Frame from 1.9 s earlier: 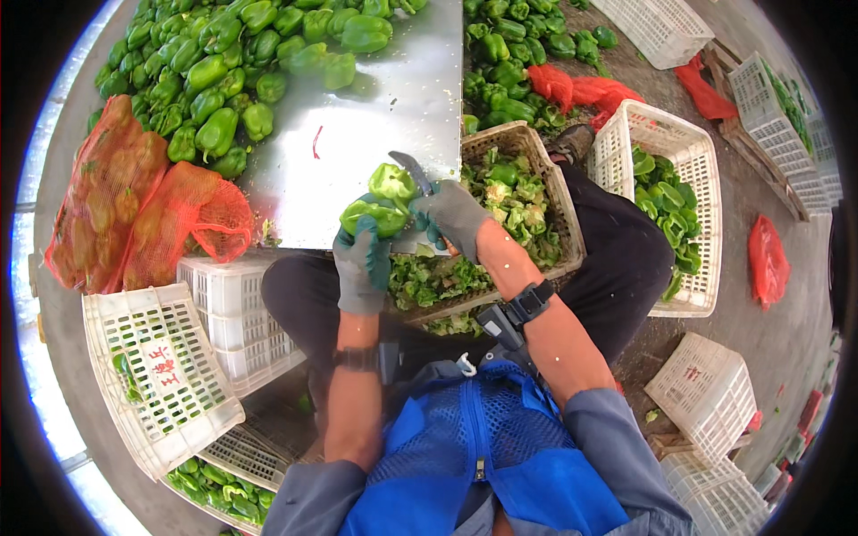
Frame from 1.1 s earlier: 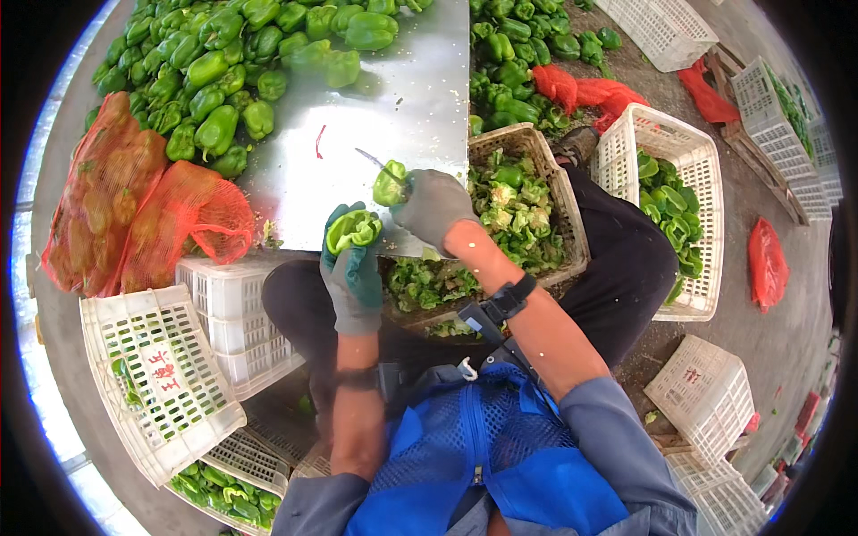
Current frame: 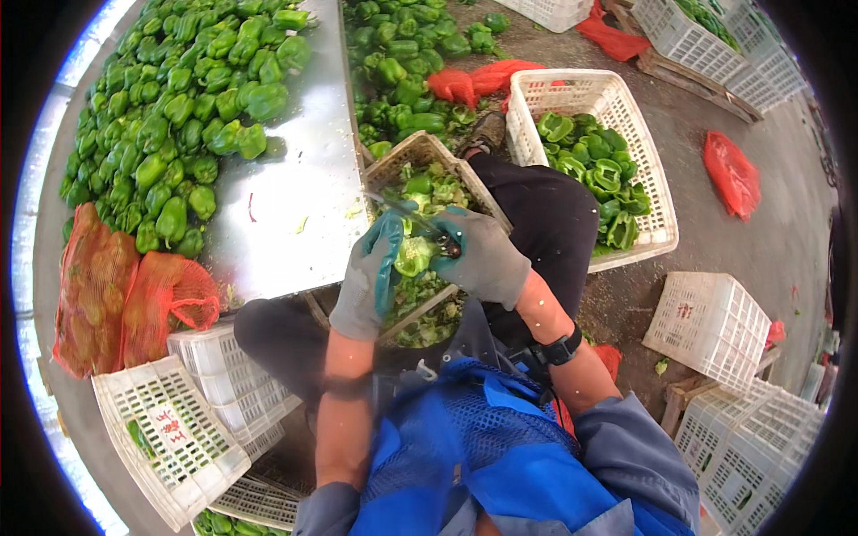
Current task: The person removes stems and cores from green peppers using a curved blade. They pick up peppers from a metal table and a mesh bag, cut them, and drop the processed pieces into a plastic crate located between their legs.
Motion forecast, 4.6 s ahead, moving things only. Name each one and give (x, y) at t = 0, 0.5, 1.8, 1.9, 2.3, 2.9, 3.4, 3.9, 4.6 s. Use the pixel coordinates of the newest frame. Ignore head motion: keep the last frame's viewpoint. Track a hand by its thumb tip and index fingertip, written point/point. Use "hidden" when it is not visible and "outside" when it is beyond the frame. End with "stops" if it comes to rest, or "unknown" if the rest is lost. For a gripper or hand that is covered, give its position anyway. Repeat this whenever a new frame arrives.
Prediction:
curved knife: (418, 221) (410, 221) (389, 228) (388, 226) (429, 208) (331, 193) (354, 189) stops
green pepper half: (413, 253) (408, 254) (344, 283) (336, 280) (296, 308) (299, 269) (333, 248) stops
left hand: (398, 225)/(417, 213) (416, 245)/(409, 227) (350, 266)/(353, 252) (335, 267)/(345, 252) (305, 293)/(312, 261) (229, 357)/(228, 325) (323, 342)/(314, 335) (333, 294)/(326, 282) (333, 291)/(327, 277)
right hand: (437, 257)/(433, 219) (418, 265)/(422, 242) (387, 283)/(384, 267) (385, 281)/(385, 262) (422, 250)/(433, 229) (343, 243)/(340, 232) (362, 226)/(364, 219) stops

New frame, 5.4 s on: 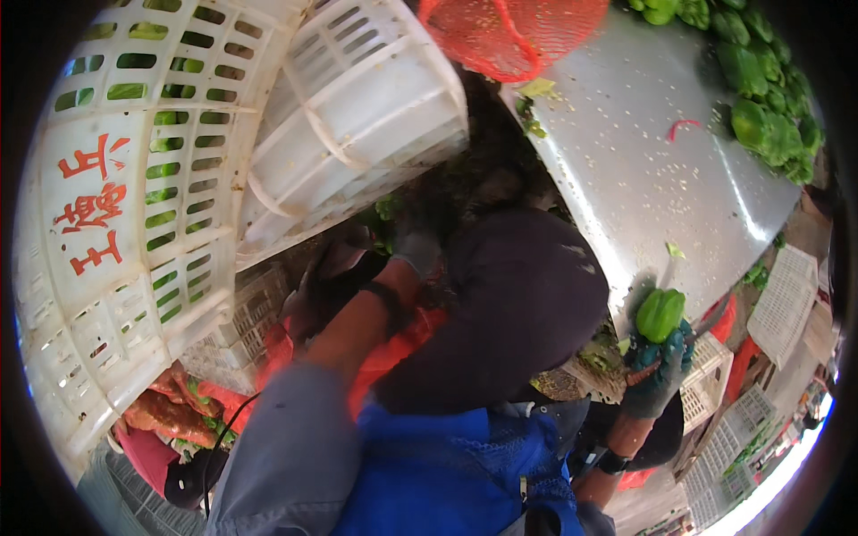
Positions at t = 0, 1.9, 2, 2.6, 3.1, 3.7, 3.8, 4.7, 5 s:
curved knife: (708, 319) hidden hidden (685, 464) (723, 411) (709, 329) (712, 308) (721, 304) (720, 309)
large long green pepper: hidden (687, 305) (687, 305) (687, 305) (687, 305) (668, 306) (672, 285) (668, 246) (747, 141)
squat green pepper: hidden hidden hidden hidden (365, 228) (367, 227) (371, 247) (728, 181) (679, 328)
left hand: (444, 236)/(445, 201) (671, 371)/(722, 338) (643, 373)/(701, 333) (396, 259)/(397, 235) (369, 258)/(350, 227) (369, 241)/(369, 218) (387, 258)/(363, 223) (695, 202)/(780, 162) (647, 323)/(713, 308)
right hand: (675, 331)/(678, 313) (615, 419)/(617, 415) (616, 426)/(618, 421) (664, 456)/(669, 454) (698, 409)/(706, 406) (670, 340)/(708, 333) (662, 310)/(702, 300) (717, 311)/(696, 279) (695, 331)/(681, 310)

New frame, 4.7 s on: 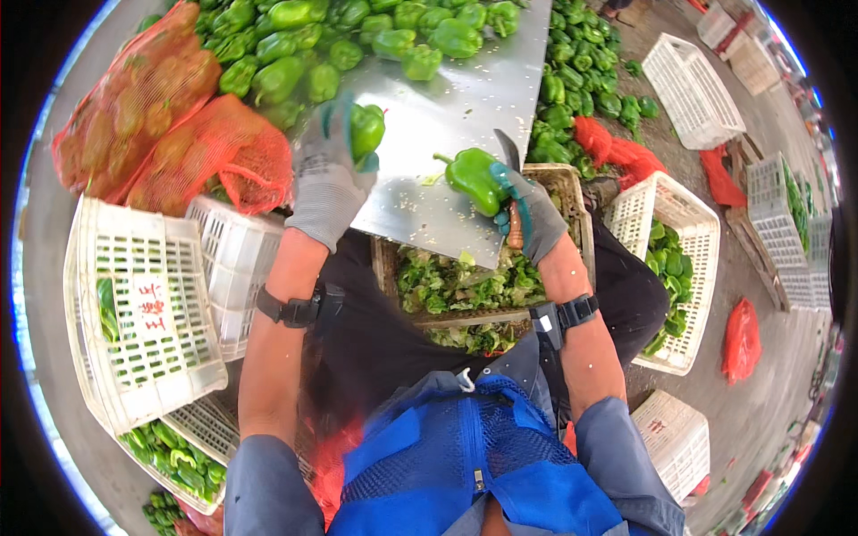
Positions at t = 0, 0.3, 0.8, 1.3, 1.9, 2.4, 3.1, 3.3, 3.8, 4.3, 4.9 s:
curved knife: (511, 161) (514, 163) (504, 195) (465, 199) (456, 192) (449, 186) (449, 199) (486, 203) (573, 235) (491, 233) hidden
large long green pepper: (476, 180) (433, 72) (508, 60) stops
squat green pepper: (363, 130) (496, 209) (455, 195) (455, 200) (427, 203) (399, 228) (440, 241) (468, 256) (476, 256) (492, 270) (490, 272)
left hand: (366, 157)/(346, 94) (471, 232)/(492, 171) (464, 223)/(427, 178) (456, 231)/(429, 186) (435, 212)/(400, 185) (375, 219)/(391, 200) (451, 246)/(433, 210) (476, 262)/(463, 221) (442, 228)/(488, 219) (509, 281)/(497, 237) (467, 257)/(503, 241)
right hand: (498, 168)/(482, 173) (498, 197)/(499, 200) (496, 239)/(496, 217) (463, 242)/(478, 227) (440, 249)/(446, 235) (440, 221)/(443, 231) (458, 241)/(466, 231) (471, 248)/(480, 238) (546, 261)/(554, 254) (504, 284)/(499, 267) (558, 294)/(571, 273)

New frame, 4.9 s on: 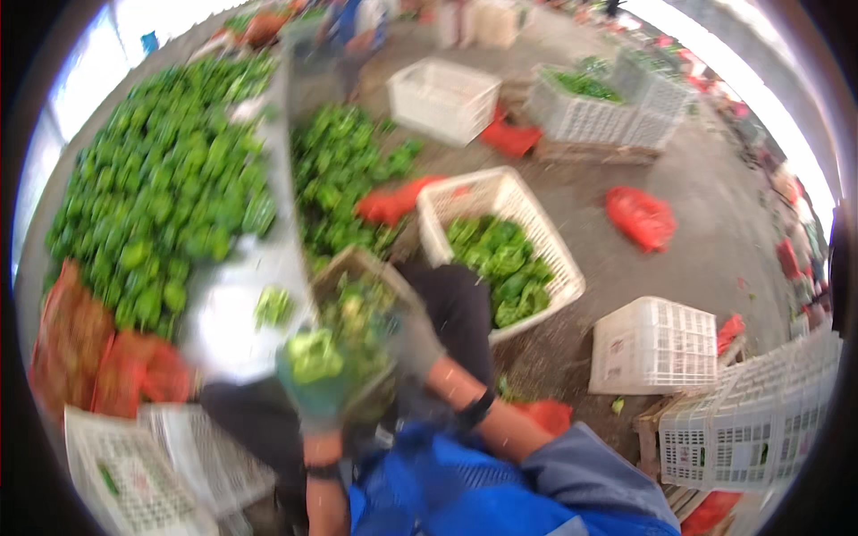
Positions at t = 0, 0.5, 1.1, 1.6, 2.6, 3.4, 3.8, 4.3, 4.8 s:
curved knife: hidden hidden (310, 317) (366, 287) (487, 225) (327, 294) (320, 281) (503, 231) (466, 219)
large long green pepper: (259, 214) (259, 214) (259, 214) (259, 214) (259, 214) (259, 214) (259, 214) (268, 216) (266, 264)
green pepper half: (273, 307) (273, 307) (273, 307) (273, 307) (287, 315) (312, 333) (316, 311) hidden hidden
left hand: (286, 356)/(307, 332) (286, 358)/(312, 336) (313, 360)/(309, 339) (295, 356)/(310, 341) (280, 317)/(273, 308) (293, 363)/(290, 355) (253, 330)/(238, 314) (273, 235)/(269, 196) (278, 292)/(255, 246)
right hand: (367, 337)/(371, 318) (340, 369)/(334, 343) (330, 356)/(336, 337) (326, 372)/(330, 355) (481, 250)/(491, 243) (319, 334)/(324, 328) (319, 313)/(333, 299) (494, 253)/(510, 252) (456, 248)/(461, 239)

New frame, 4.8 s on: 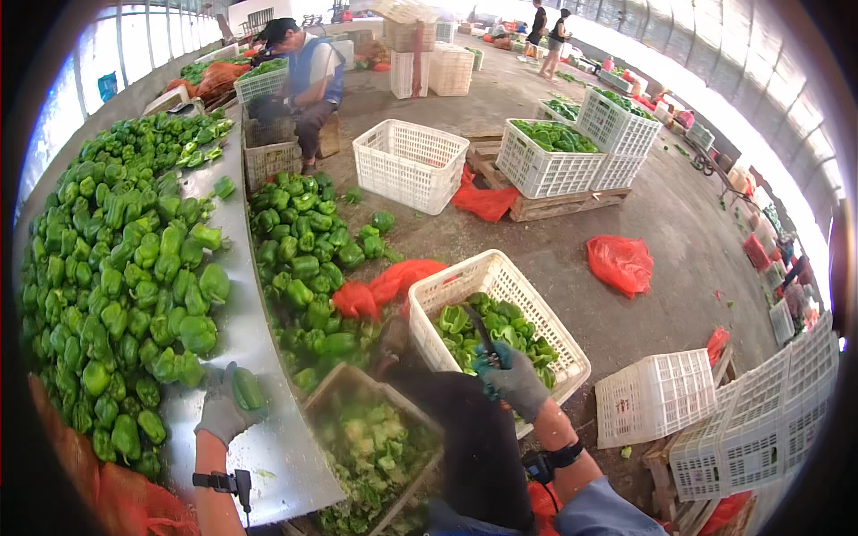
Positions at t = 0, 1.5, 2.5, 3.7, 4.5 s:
curved knife: (481, 332) hidden (313, 505) (328, 440) (461, 327)
large long green pepper: (247, 389) (279, 471) (288, 500) (306, 477) hidden
left hand: (267, 419)/(229, 366) (288, 478)/(281, 459) (268, 503)/(281, 477) (272, 490)/(277, 473) (284, 445)/(268, 428)
right hand: (475, 368)/(477, 354) (311, 498)/(314, 476) (304, 508)/(306, 500) (331, 486)/(333, 480) (455, 366)/(465, 349)

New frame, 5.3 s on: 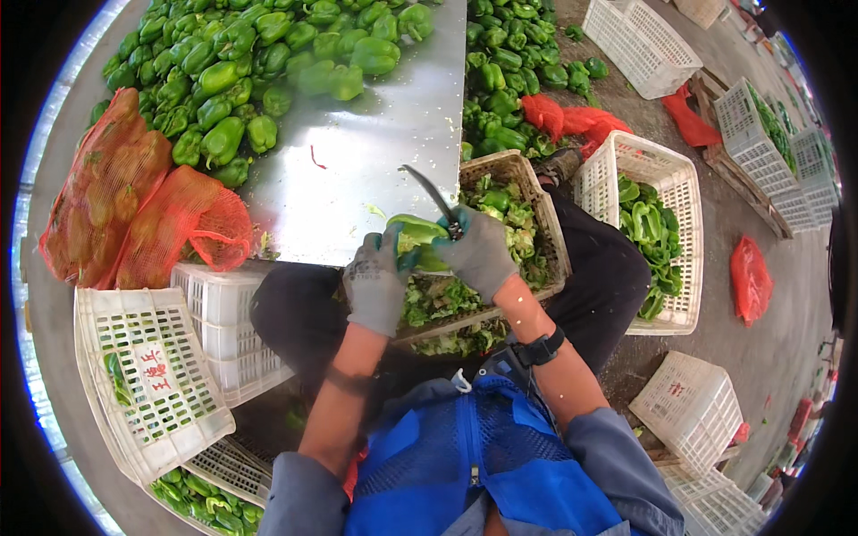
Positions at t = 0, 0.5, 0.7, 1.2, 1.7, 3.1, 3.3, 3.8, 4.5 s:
curved knife: (434, 197) (428, 200) (440, 201) (481, 201) (480, 206) (679, 196) (636, 155) (433, 232) (398, 214)
long green pepper half: (420, 239) (411, 241) (416, 247) (435, 239) (425, 257) (650, 221) hidden hidden hidden
small round green pepper: (345, 82) (345, 82) (345, 82) (345, 82) (345, 82) (352, 75) (351, 113) (399, 209) (396, 220)
left hand: (405, 267)/(393, 231) (398, 252)/(390, 226) (396, 244)/(393, 227) (376, 244)/(375, 229) (394, 250)/(403, 236) (372, 98)/(360, 61) (359, 103)/(350, 94) (389, 208)/(403, 194) (383, 213)/(387, 204)
right hand: (438, 238)/(451, 226) (429, 239)/(444, 236) (436, 242)/(444, 246) (460, 234)/(459, 243) (462, 250)/(461, 243) (666, 217)/(669, 212) (615, 188)/(619, 180) (437, 266)/(441, 256) (418, 259)/(429, 241)

